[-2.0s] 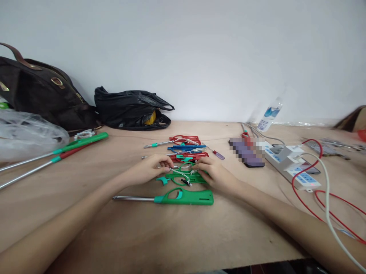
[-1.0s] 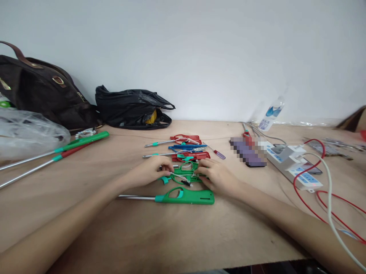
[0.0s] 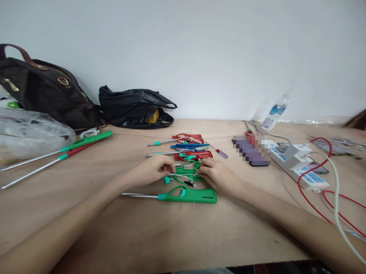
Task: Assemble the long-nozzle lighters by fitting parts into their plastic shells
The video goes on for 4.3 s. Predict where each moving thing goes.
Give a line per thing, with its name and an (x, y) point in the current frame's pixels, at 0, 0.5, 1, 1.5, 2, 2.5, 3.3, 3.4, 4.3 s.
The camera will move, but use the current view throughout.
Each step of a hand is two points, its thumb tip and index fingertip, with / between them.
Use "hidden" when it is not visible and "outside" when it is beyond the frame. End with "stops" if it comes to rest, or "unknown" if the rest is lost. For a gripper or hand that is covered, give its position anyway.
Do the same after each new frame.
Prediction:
left hand: (167, 172)/(173, 176) (167, 174)/(173, 176) (168, 174)/(170, 176) (166, 175)/(170, 176) (166, 175)/(169, 176) (172, 172)/(174, 175) (176, 171)/(181, 174) (176, 171)/(182, 174) (177, 172)/(180, 177)
right hand: (201, 174)/(198, 177) (201, 173)/(199, 177) (201, 175)/(197, 174) (194, 185)/(194, 187) (196, 173)/(196, 176) (193, 174)/(191, 174) (194, 173)/(191, 170) (194, 173)/(191, 170) (193, 175)/(194, 176)

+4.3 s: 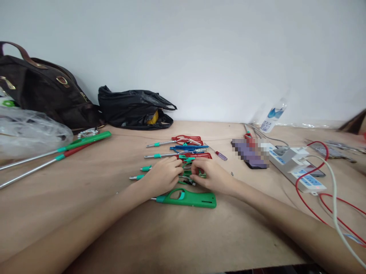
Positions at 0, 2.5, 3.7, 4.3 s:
teal plastic trigger: (167, 184) (167, 184) (186, 178) (187, 179)
left hand: (177, 174)/(179, 179) (168, 178)/(168, 182) (184, 174)/(184, 178) (186, 174)/(185, 178)

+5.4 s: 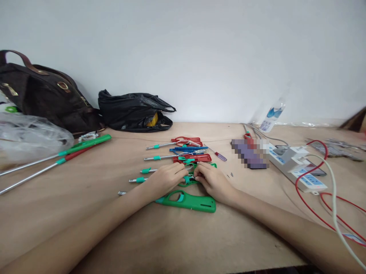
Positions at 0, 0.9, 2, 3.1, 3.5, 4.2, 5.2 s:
left hand: (186, 177)/(184, 179) (184, 176)/(183, 179) (184, 174)/(182, 179) (185, 173)/(182, 179) (184, 175)/(179, 180) (184, 184)/(180, 186) (175, 189)/(180, 191)
right hand: (199, 176)/(197, 180) (198, 176)/(197, 180) (198, 178)/(196, 180) (197, 178)/(196, 180) (197, 178)/(196, 180) (199, 180)/(198, 182) (198, 184)/(195, 188)

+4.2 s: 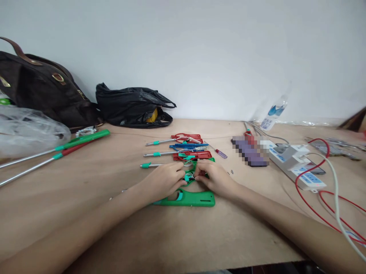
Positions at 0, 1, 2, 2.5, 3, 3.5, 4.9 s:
green plastic shell cover: (194, 161) (194, 161) (193, 158) (190, 157) (189, 174) (189, 176) (191, 174)
left hand: (184, 181)/(179, 183) (175, 185)/(180, 187) (176, 159)/(179, 160) (165, 156)/(164, 161) (166, 154)/(164, 160) (168, 179)/(174, 180) (168, 177)/(169, 177)
right hand: (199, 177)/(198, 179) (198, 181)/(195, 185) (213, 158)/(209, 160) (205, 157)/(199, 158) (198, 173)/(193, 169) (197, 177)/(193, 170) (199, 182)/(199, 173)

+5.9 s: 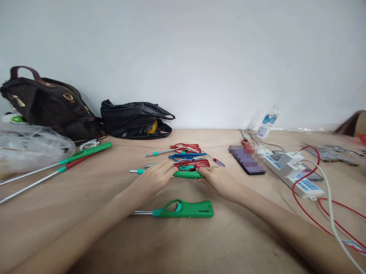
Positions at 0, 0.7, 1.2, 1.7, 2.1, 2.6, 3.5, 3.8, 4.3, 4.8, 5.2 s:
green long-nozzle lighter body: (188, 176) (190, 184) (198, 173) (192, 188) (189, 187) (188, 177) (189, 186) stops
green plastic shell cover: (189, 174) (192, 183) (199, 171) (193, 186) (190, 186) (190, 175) (195, 185) stops
tiny metal screw: hidden hidden hidden hidden hidden hidden hidden hidden (218, 171) (201, 179) (198, 181)
left hand: (169, 173)/(177, 174) (182, 186)/(185, 178) (171, 170)/(174, 169) (187, 190)/(184, 188) (178, 187)/(176, 191) (175, 173)/(171, 178) (181, 189)/(192, 183) (179, 188)/(191, 184) (182, 190)/(187, 188) stops
right hand: (199, 180)/(200, 179) (197, 185)/(196, 185) (199, 178)/(203, 176) (198, 188)/(197, 190) (199, 186)/(194, 189) (192, 183)/(197, 179) (233, 179)/(229, 183) (233, 181)/(229, 185) (224, 179)/(224, 180) (201, 182)/(202, 184) (199, 185)/(201, 187)

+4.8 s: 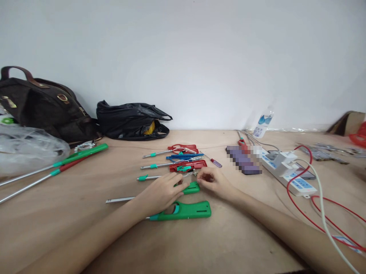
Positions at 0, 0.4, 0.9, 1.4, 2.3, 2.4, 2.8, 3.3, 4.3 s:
small purple-handled screwdriver: (216, 163) (216, 163) (216, 163) (216, 162) (209, 155) (209, 156) (205, 159) (205, 160) (196, 158)
right hand: (198, 182)/(199, 184) (197, 185)/(198, 188) (196, 186)/(197, 185) (210, 164)/(210, 164) (208, 157)/(207, 160) (207, 157)/(206, 160) (203, 160)/(203, 164) (204, 161)/(203, 165) (191, 158)/(192, 155)

